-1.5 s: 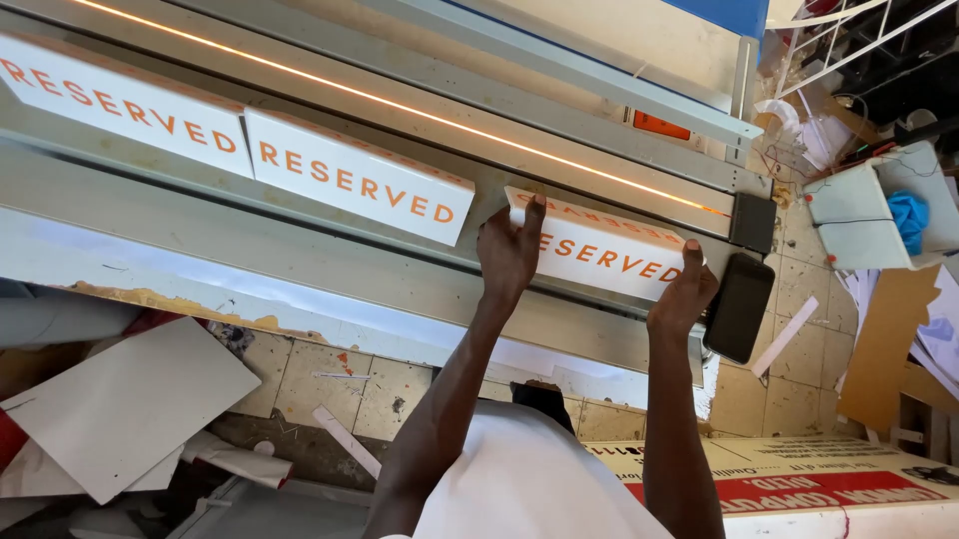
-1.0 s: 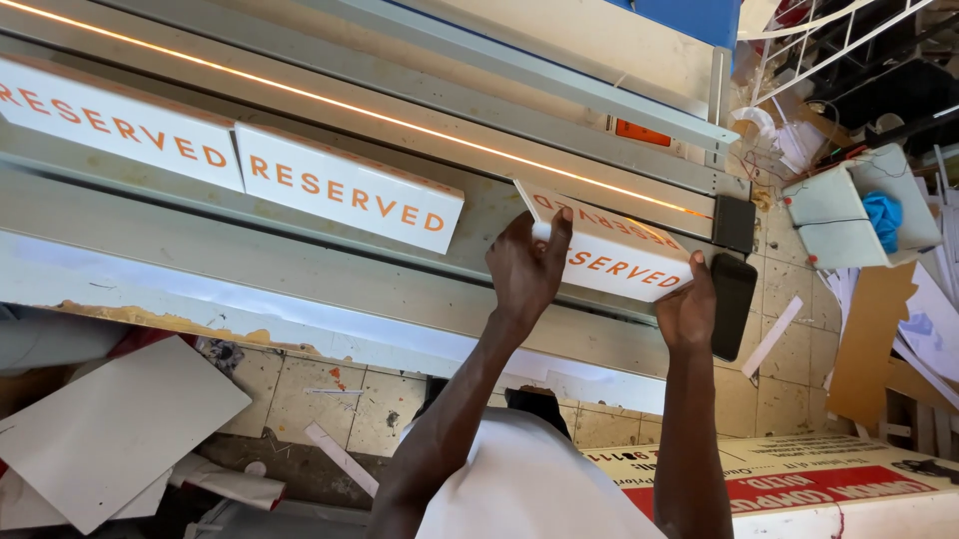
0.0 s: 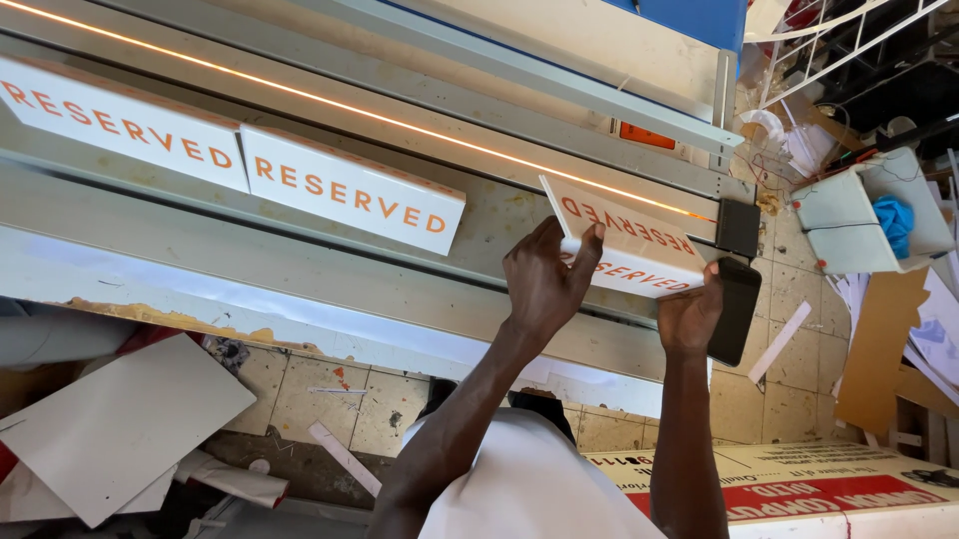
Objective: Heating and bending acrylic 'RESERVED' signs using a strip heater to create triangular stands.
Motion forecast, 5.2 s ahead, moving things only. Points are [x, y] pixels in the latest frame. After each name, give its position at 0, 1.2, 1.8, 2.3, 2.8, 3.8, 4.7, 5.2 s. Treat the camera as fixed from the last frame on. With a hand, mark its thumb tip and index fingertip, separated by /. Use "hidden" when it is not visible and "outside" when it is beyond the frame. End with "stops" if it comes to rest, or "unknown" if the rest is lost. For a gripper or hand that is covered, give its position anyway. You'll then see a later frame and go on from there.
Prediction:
white folded acrylic RESERVED sign: [629, 243] [632, 246] [646, 266] stops
left hand: [611, 226]/[580, 257] [626, 239]/[582, 268] [604, 265]/[623, 251] [571, 224]/[578, 281] [569, 224]/[577, 285] [589, 255]/[633, 285] [584, 256]/[629, 285] [591, 259]/[626, 293]
right hand: [719, 264]/[687, 242] [735, 254]/[677, 236] [737, 245]/[704, 253] [758, 243]/[721, 255] [760, 243]/[718, 253] [767, 253]/[722, 235] [761, 245]/[711, 240] [756, 253]/[711, 241]

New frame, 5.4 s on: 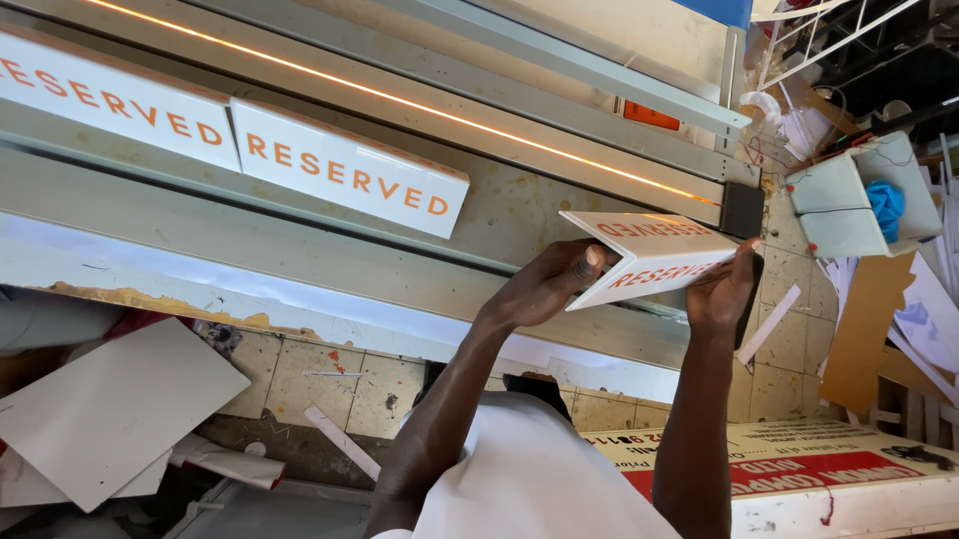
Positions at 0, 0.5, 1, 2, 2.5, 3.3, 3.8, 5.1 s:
white folded acrylic RESERVED sign: [653, 255] [653, 258] [661, 256] [628, 233] [610, 235] [581, 230] [557, 221] [565, 215]
left hand: [604, 243]/[640, 279] [608, 245]/[647, 277] [614, 336]/[636, 247] [603, 260]/[533, 191] [579, 202]/[525, 176] [543, 154]/[530, 174] [535, 156]/[503, 151] [559, 196]/[520, 158]
right hand: [756, 240]/[713, 225] [752, 241]/[711, 228] [750, 247]/[714, 236] [741, 233]/[706, 219] [708, 253]/[689, 246] [673, 300]/[676, 261] [663, 287]/[664, 258] [647, 276]/[686, 225]

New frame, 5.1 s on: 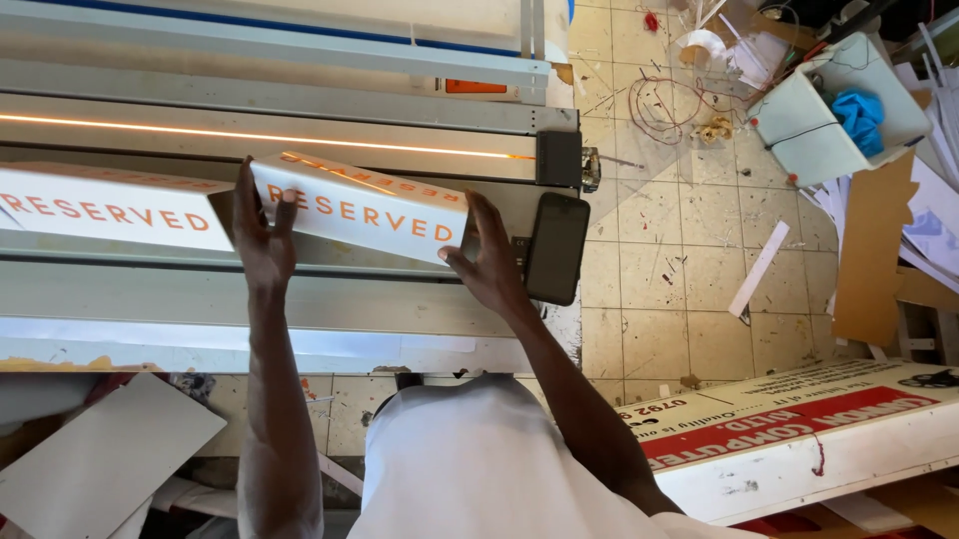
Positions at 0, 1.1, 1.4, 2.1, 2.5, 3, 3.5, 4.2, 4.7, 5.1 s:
white folded acrylic RESERVED sign: [364, 207] [360, 219] [380, 320] [375, 302] stops
white folded acrylic RESERVED sign: hidden hidden [368, 218] [368, 218] [350, 210] [374, 221] [374, 221] [370, 223] [370, 222] [379, 224]
left hand: [291, 190]/[249, 161] [288, 218]/[231, 162] [289, 306]/[261, 272] [312, 245]/[280, 167] [305, 218]/[308, 171] [340, 256]/[352, 197] [336, 250]/[346, 206] stops
right hand: [438, 251]/[468, 190] [455, 282]/[476, 202] [474, 371]/[477, 284] [430, 266]/[456, 194] [394, 246]/[385, 184] [398, 250]/[384, 192] [396, 246]/[383, 194] [394, 245]/[380, 197] [393, 248]/[379, 194] [411, 250]/[404, 199]

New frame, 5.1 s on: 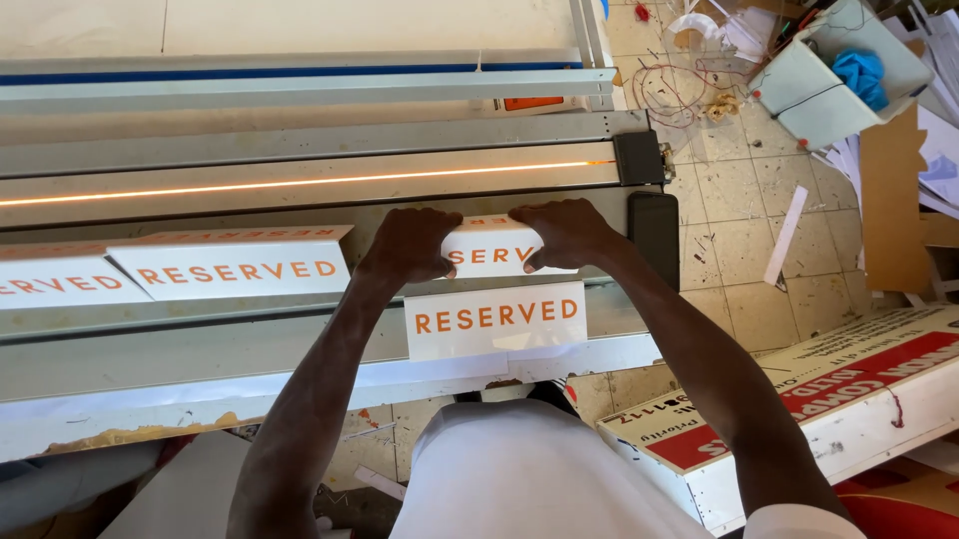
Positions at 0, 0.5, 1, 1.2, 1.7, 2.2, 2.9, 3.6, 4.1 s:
white folded acrylic RESERVED sign: [489, 246] [488, 244] [488, 241] [487, 240] [486, 239] [485, 239] [503, 231] [503, 177] [497, 165]
left hand: [450, 272]/[458, 230] [450, 271]/[458, 234] [452, 268]/[458, 227] [452, 266]/[457, 226] [450, 265]/[457, 225] [452, 267]/[458, 226] [447, 227]/[413, 167] [407, 136]/[404, 141] [392, 153]/[405, 177]
right hand: [528, 266]/[510, 218] [525, 261]/[509, 220] [525, 261]/[511, 215] [524, 259]/[509, 212] [520, 258]/[507, 216] [520, 262]/[509, 218] [538, 268]/[518, 215] [597, 161]/[592, 137] [570, 114]/[583, 139]

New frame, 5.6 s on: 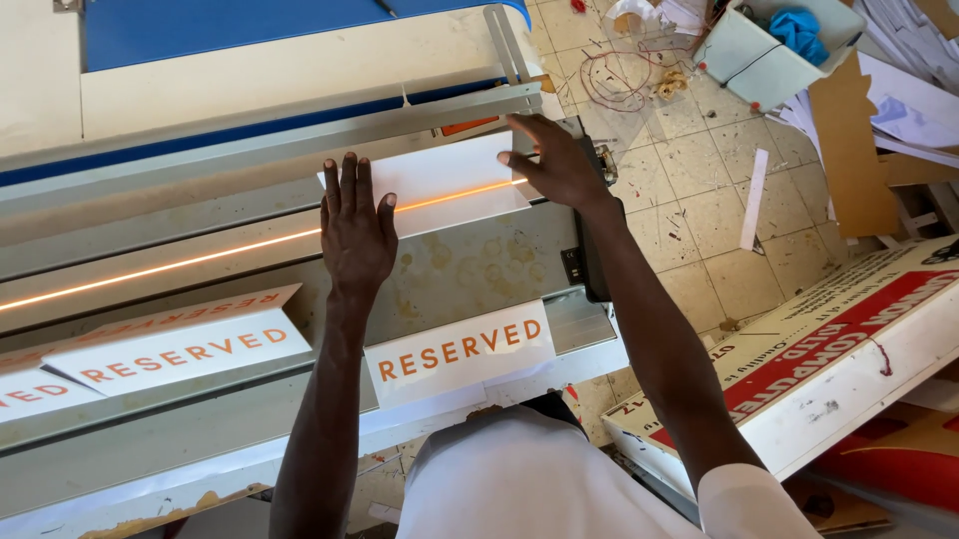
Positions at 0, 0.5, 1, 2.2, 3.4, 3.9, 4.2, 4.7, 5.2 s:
left hand: [392, 195]/[364, 163] [380, 180]/[365, 155] [371, 180]/[364, 157] [368, 177]/[365, 159] [366, 178]/[365, 158] [364, 176]/[365, 158] [365, 176]/[365, 159] [365, 175]/[365, 159] [377, 177]/[364, 162]
right hand: [502, 155]/[507, 117] [489, 217]/[468, 138] [495, 221]/[470, 136] stops

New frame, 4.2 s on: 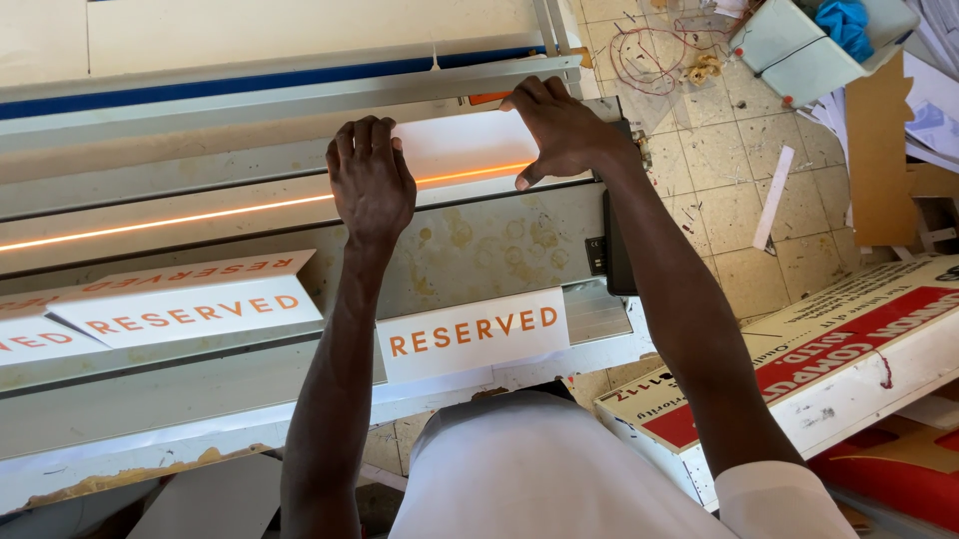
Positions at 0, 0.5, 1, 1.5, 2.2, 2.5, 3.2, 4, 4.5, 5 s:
white folded acrylic RESERVED sign: [450, 159] [450, 160] [453, 159] [454, 161] [465, 195] [466, 202] [465, 241] [460, 241] stops
left hand: [391, 144]/[392, 125] [391, 142]/[392, 125] [404, 146]/[391, 129] [458, 208]/[441, 124] [459, 236]/[450, 159] [455, 237]/[451, 171] [463, 260]/[457, 211] [464, 269]/[459, 221] [455, 259]/[458, 226] [448, 258]/[456, 229]
right hand: [522, 193]/[505, 110] [522, 192]/[505, 110] [524, 196]/[506, 110] [513, 204]/[508, 119] [522, 221]/[508, 151] [514, 230]/[509, 160] [512, 261]/[511, 208] [508, 260]/[512, 216] [509, 260]/[512, 221] [514, 251]/[513, 222]

